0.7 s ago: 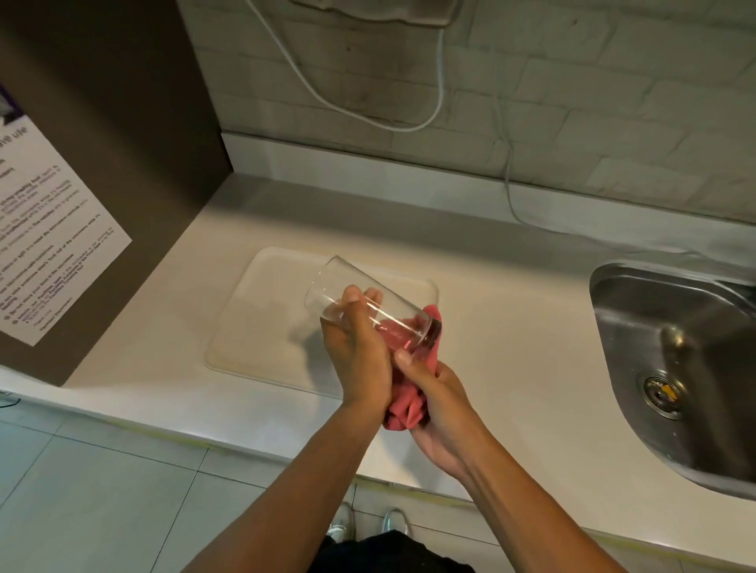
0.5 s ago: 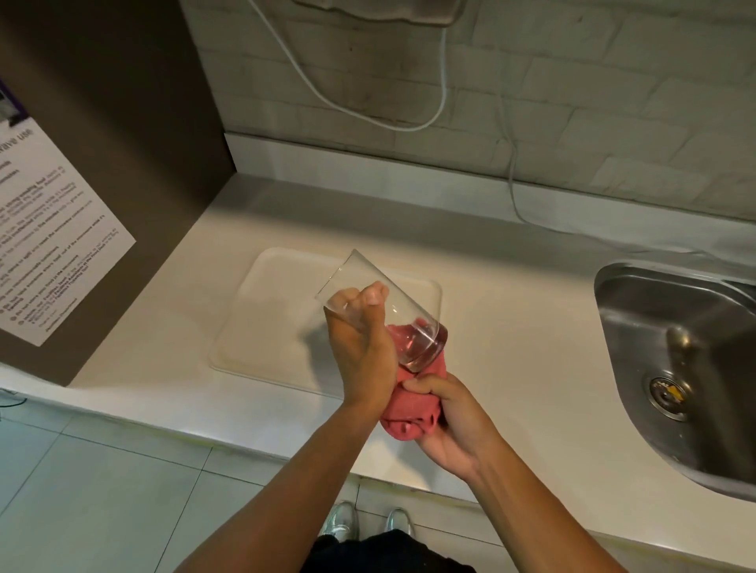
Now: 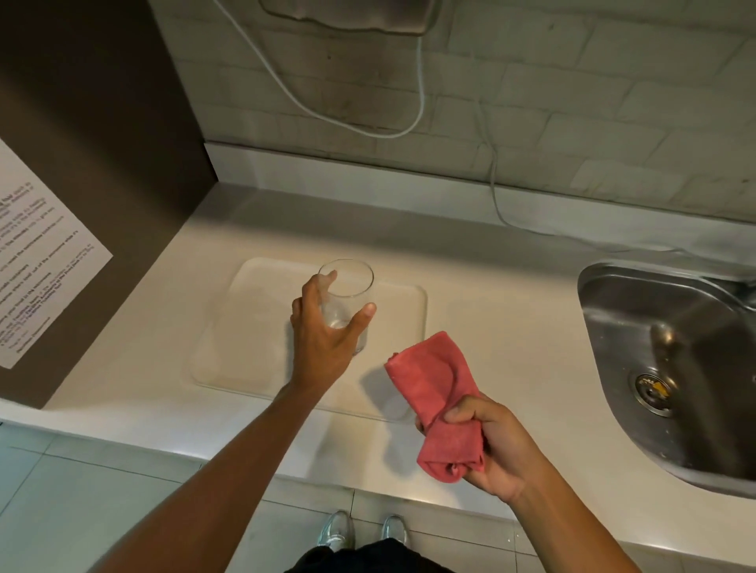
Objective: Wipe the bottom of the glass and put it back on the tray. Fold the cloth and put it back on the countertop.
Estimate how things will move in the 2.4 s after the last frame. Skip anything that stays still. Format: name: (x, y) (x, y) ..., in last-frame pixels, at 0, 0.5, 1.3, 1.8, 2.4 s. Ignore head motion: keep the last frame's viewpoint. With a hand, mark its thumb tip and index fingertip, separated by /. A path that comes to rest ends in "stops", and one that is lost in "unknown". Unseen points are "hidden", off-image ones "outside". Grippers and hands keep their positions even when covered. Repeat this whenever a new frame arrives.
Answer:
pink cloth: (439, 404) (458, 393) (451, 409) (454, 475) (453, 391)
left hand: (372, 305)/(335, 278) (366, 329)/(330, 300) (441, 381)/(442, 373) (446, 447)/(462, 425) (443, 344)/(441, 343)
right hand: (444, 431)/(423, 392) (462, 373)/(444, 360) (465, 401)/(477, 402) (485, 461)/(479, 443) (477, 345)/(474, 347)

